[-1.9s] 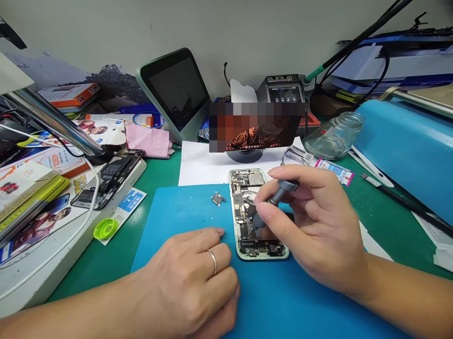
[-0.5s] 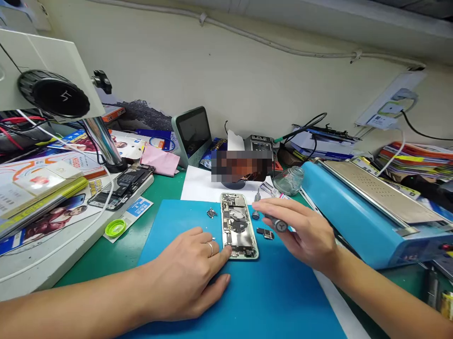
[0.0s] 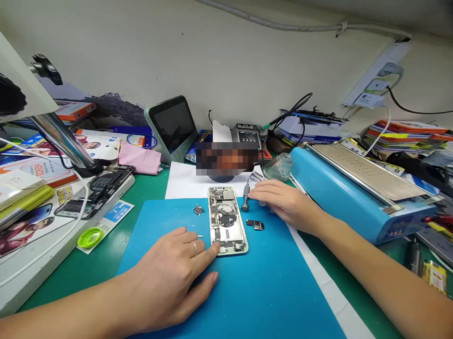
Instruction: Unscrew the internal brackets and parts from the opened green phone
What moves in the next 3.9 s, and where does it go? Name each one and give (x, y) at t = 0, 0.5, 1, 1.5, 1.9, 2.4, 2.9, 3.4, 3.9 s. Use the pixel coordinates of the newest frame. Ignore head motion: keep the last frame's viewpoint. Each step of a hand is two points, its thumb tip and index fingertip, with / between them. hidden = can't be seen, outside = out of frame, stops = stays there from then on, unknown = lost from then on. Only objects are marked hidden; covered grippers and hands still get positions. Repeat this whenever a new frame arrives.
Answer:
gray precision screwdriver: (257, 203) (254, 198) (251, 200) (250, 201) (250, 202) hidden hidden hidden (257, 192)
gray precision screwdriver: (246, 195) (246, 195) (246, 195) (241, 200) (242, 200) (246, 199) (250, 198) (255, 197) (272, 193)
left hand: (213, 269)/(223, 253) (212, 267)/(222, 251) (212, 268)/(222, 252) (213, 268)/(221, 253) (213, 266)/(219, 255) (213, 268)/(219, 254) (213, 269)/(220, 254) (209, 269)/(230, 264) (207, 269)/(229, 266)
right hand: (266, 196)/(247, 197) (258, 201)/(245, 205) (255, 199)/(240, 197) (246, 207)/(237, 202) (245, 208)/(239, 204) (249, 200)/(238, 196) (249, 207)/(239, 202) (253, 196)/(241, 194) (277, 186)/(279, 174)

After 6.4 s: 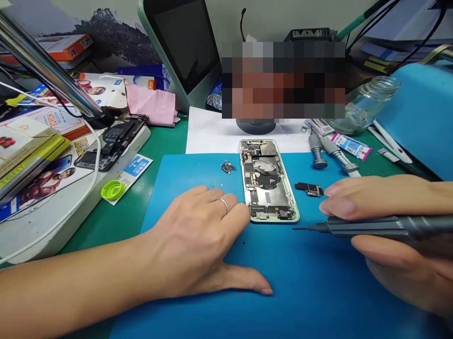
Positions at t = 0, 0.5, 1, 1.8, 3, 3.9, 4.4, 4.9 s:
gray precision screwdriver: hidden hidden (325, 221) (341, 192) (388, 200) (328, 192) (318, 183) (321, 181)
tiny black screw: (243, 242) (243, 242) (255, 232) hidden hidden hidden hidden hidden
left hand: (274, 296)/(228, 237) (269, 285)/(218, 239) (262, 251)/(232, 232) (254, 221)/(256, 228) (268, 242)/(267, 240) (251, 248)/(266, 217) stops

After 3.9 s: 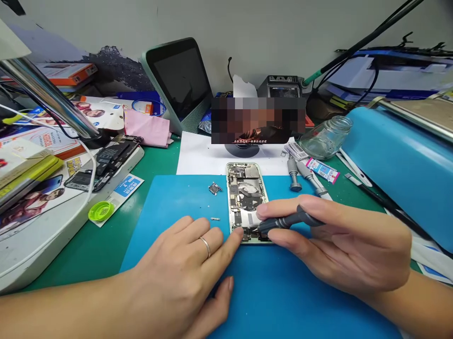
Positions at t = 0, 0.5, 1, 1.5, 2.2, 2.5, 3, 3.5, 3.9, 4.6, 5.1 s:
gray precision screwdriver: (285, 221) (279, 212) (280, 211) (270, 216) (265, 223) (262, 216) (267, 214) (266, 215) (264, 212) (266, 220) (263, 220)
right hand: (271, 232)/(292, 190) (266, 219)/(278, 181) (263, 224)/(280, 184) (261, 222)/(279, 191) (258, 224)/(272, 207) (264, 219)/(275, 197) (262, 223)/(268, 194) (264, 222)/(270, 191) (262, 218)/(273, 190) (260, 228)/(271, 196) (257, 229)/(272, 200)

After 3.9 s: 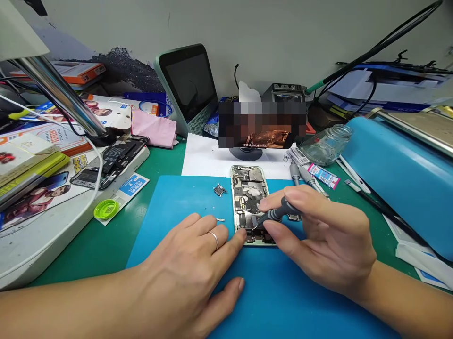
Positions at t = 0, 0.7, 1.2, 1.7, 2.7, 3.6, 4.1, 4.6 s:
gray precision screwdriver: (274, 214) (276, 221) (273, 220) (273, 213) (274, 211) (302, 294) (305, 266) (307, 246)
left hand: (241, 276)/(249, 237) (240, 278)/(249, 238) (240, 275)/(250, 238) (241, 277)/(249, 238) (241, 276)/(248, 237) (244, 272)/(246, 261) (249, 268)/(228, 283) (239, 258)/(237, 264)
right hand: (269, 220)/(288, 192) (267, 230)/(285, 197) (264, 230)/(288, 201) (270, 223)/(288, 193) (265, 223)/(281, 185) (290, 295)/(260, 284) unknown

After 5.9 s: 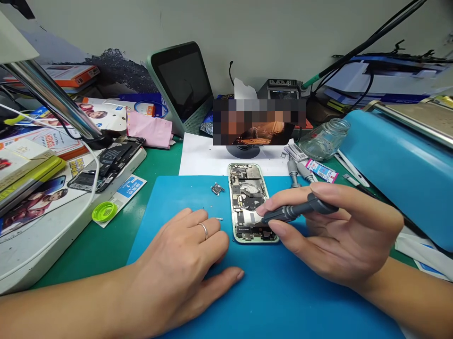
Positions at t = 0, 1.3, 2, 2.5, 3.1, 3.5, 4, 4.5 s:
gray precision screwdriver: (292, 211) (279, 246) (280, 211) (281, 211) (285, 212) (289, 211) (290, 205) (282, 217)
left hand: (236, 261)/(213, 268) (229, 249)/(221, 261) (235, 260)/(236, 250) (242, 270)/(257, 234) (241, 272)/(255, 238) (242, 271)/(257, 237) (242, 273)/(255, 238) (239, 272)/(249, 239)
right hand: (275, 217)/(302, 183) (260, 247)/(248, 234) (263, 218)/(275, 197) (266, 221)/(283, 195) (268, 221)/(284, 201) (270, 217)/(293, 197) (271, 213)/(301, 179) (265, 225)/(282, 194)

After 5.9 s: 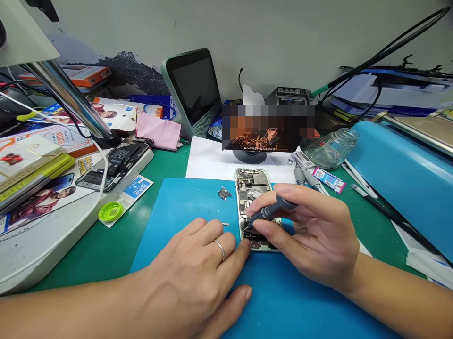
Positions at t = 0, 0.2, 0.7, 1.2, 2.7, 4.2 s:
gray precision screwdriver: (268, 212) (267, 213) (266, 213) (262, 218) (261, 212) (258, 212)
right hand: (257, 222)/(270, 186) (256, 224)/(269, 187) (255, 226)/(273, 188) (255, 231)/(269, 200) (259, 221)/(266, 189) (255, 225)/(266, 186)

